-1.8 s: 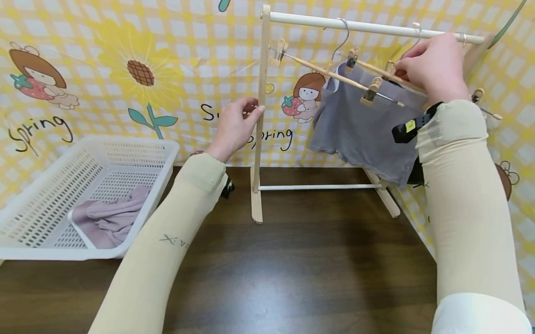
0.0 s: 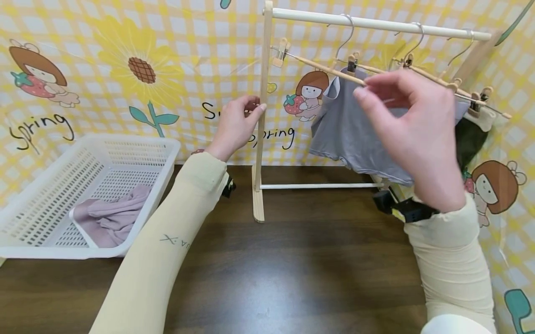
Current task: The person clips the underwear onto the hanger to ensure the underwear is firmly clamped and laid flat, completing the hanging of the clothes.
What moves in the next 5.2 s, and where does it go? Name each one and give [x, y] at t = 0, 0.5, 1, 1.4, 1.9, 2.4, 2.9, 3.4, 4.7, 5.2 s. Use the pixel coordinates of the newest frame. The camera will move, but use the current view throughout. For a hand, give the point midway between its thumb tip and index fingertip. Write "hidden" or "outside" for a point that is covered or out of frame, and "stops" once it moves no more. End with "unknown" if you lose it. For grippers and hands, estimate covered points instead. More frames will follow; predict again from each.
lilac underwear: [114, 216] [114, 216] [114, 216] [114, 216] [114, 216] [114, 216] [114, 216] [114, 216] [114, 216] [124, 210]
left hand: [255, 104] [255, 104] [255, 104] [253, 99] [217, 90] [162, 103] [121, 105] [100, 106] [127, 175] [128, 199]
right hand: [351, 89] [311, 144] [274, 178] [249, 190] [219, 204] [190, 214] [145, 237] [123, 255] stops

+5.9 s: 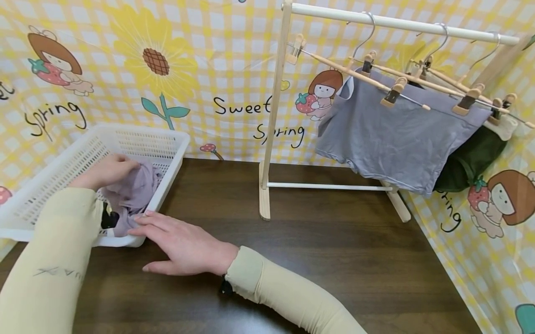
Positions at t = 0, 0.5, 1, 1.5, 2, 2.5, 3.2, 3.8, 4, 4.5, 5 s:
lilac underwear: [134, 191] [138, 160] [161, 141] [198, 153] [223, 183] [230, 182] [262, 188] [267, 188] [269, 183] [278, 178] [281, 183]
left hand: [129, 165] [116, 129] [139, 115] [181, 124] [206, 137] [209, 145] [238, 168] [251, 190] [250, 185] [253, 198] [244, 195]
right hand: [131, 249] [133, 240] [177, 195] [215, 165] [228, 170] [243, 164] [257, 151] [265, 146] [274, 143] [286, 137] [297, 135]

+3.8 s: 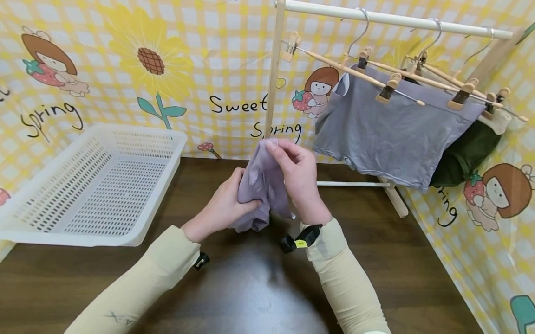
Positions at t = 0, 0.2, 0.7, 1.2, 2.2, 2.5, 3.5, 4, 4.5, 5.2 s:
lilac underwear: [262, 186] [264, 181] [274, 176] [277, 181] [256, 179] [257, 178] [260, 267] stops
left hand: [248, 188] [247, 183] [250, 196] [241, 193] [198, 123] [192, 124] [230, 202] [233, 200] [232, 258] [244, 205]
right hand: [260, 144] [270, 141] [282, 135] [292, 133] [301, 145] [320, 155] [295, 212] [287, 208] [281, 246] [285, 228]

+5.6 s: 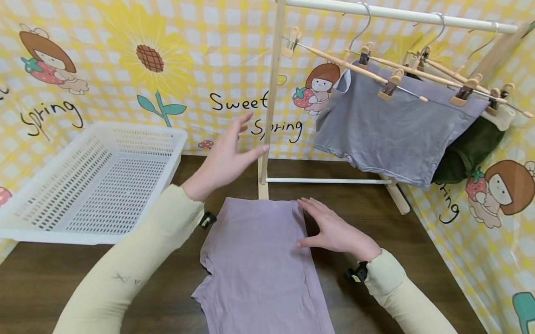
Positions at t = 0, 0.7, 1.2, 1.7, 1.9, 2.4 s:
left hand: [252, 129] [266, 63] [273, 70] stops
right hand: [287, 220] [280, 210] [285, 173] [323, 76] [341, 46] unknown

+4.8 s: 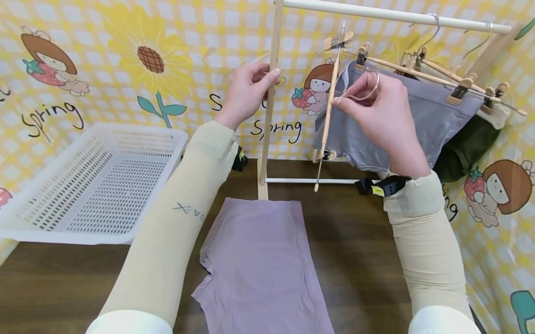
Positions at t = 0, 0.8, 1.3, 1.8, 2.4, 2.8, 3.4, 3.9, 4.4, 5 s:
wooden clip hanger: [330, 102] [321, 154] [322, 185] [318, 199] [316, 218] [313, 230] [314, 242] [317, 245] stops
left hand: [271, 71] [271, 71] [272, 71] [263, 62] [259, 97] [269, 146] [269, 232] [261, 252] [260, 253] [274, 216]
right hand: [330, 101] [321, 151] [321, 179] [317, 195] [314, 213] [312, 224] [312, 236] [321, 238] [326, 238] [325, 226]

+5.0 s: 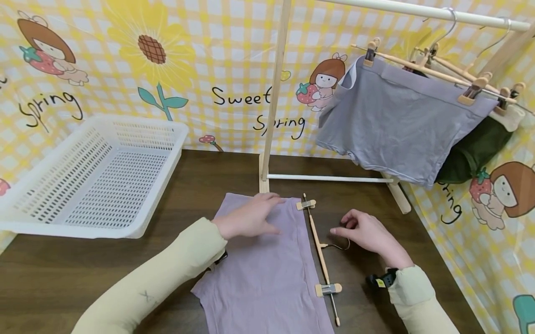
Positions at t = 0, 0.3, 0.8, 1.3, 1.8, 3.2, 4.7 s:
left hand: [275, 214] [282, 200] [285, 199] [285, 204] [286, 205] [287, 205] [288, 189]
right hand: [327, 225] [323, 207] [307, 201] [303, 204] [303, 198] [307, 197] [302, 195]

